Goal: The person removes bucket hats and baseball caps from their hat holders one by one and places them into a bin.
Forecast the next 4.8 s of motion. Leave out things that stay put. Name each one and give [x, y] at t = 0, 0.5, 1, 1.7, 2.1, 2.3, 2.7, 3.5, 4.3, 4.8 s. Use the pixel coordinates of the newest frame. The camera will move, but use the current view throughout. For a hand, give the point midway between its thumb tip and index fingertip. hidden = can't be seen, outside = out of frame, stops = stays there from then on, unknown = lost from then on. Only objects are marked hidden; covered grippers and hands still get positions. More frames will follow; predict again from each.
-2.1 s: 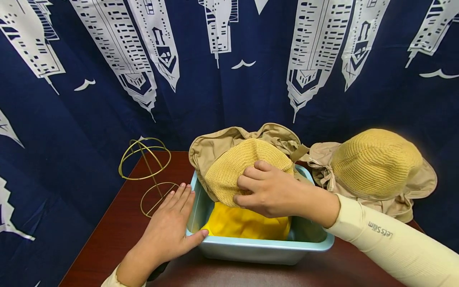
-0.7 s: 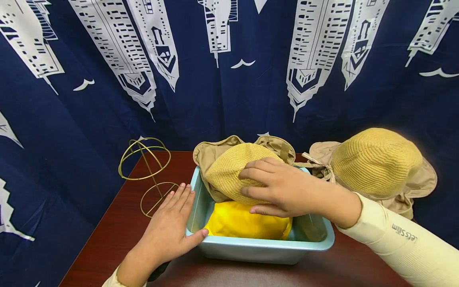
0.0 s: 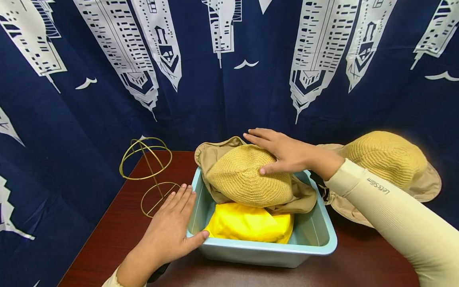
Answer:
yellow woven bucket hat with khaki brim: [251, 177] [249, 182] [244, 188] [244, 200] [245, 191] [248, 197] [249, 197] [247, 202] [247, 204] [248, 209]
right hand: [257, 153] [245, 180] [237, 209] [231, 221] [236, 211] [231, 185] [219, 163] [220, 190] [222, 212] [221, 211]

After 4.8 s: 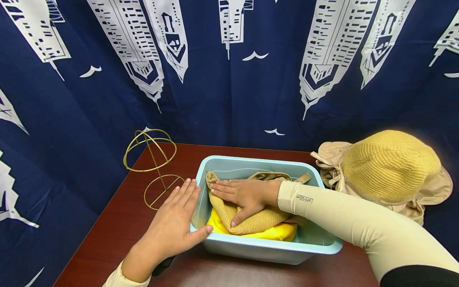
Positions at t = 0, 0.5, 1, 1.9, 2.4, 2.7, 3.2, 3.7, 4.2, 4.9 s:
right hand: [226, 207] [225, 213] [222, 213] [227, 187] [293, 159] [341, 153] [380, 149] [376, 151] [379, 148] [382, 143]

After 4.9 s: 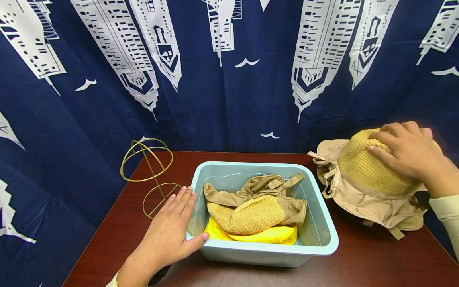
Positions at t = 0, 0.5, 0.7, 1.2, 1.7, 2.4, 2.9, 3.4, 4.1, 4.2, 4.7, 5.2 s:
yellow woven bucket hat with light beige brim: [380, 171] [382, 165] [381, 158] [365, 131] [331, 120] [292, 110] [269, 122] [264, 139] [262, 150] [263, 155] [264, 171] [264, 178]
right hand: [374, 142] [373, 135] [370, 129] [349, 101] [313, 93] [273, 86] [256, 101] [246, 129] [246, 156] [246, 162] [241, 203] [244, 230]

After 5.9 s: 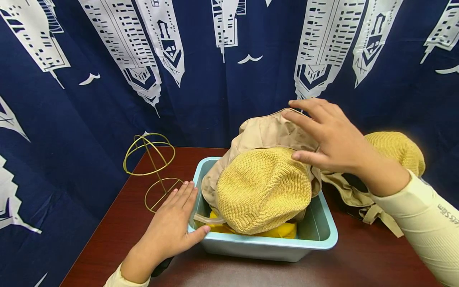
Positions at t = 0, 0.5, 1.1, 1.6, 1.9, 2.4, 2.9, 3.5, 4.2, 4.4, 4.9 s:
yellow woven bucket hat with light beige brim: [264, 175] [260, 182] [241, 190] [238, 186] [242, 185] [241, 196] [240, 197] [242, 197] [242, 200] [243, 202] [242, 205]
right hand: [289, 137] [286, 158] [247, 215] [233, 202] [231, 200] [229, 211] [230, 212] [215, 160] [227, 182] [229, 193] [228, 204]

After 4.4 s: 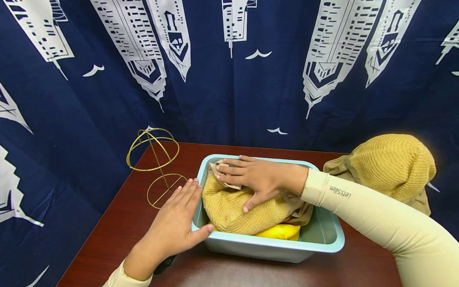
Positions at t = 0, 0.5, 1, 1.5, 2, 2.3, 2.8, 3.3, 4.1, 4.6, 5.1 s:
yellow woven bucket hat with khaki brim and bow: [389, 171] [389, 171] [389, 171] [389, 171] [389, 171] [389, 171] [389, 171] [389, 171] [389, 171] [402, 184] [408, 179]
right hand: [234, 193] [233, 204] [231, 211] [231, 205] [242, 185] [265, 166] [312, 149] [364, 146] [380, 151] [381, 152] [385, 152]

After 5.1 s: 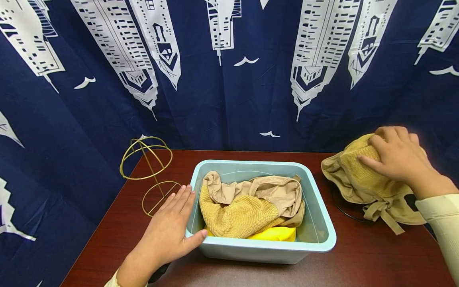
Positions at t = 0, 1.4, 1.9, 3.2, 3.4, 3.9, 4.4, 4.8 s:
yellow woven bucket hat with khaki brim and bow: [379, 174] hidden hidden [271, 121] [270, 121] [263, 138] [255, 157] [256, 166]
right hand: [371, 150] [384, 125] [353, 115] [277, 117] [271, 123] [256, 142] [241, 182] [241, 191]

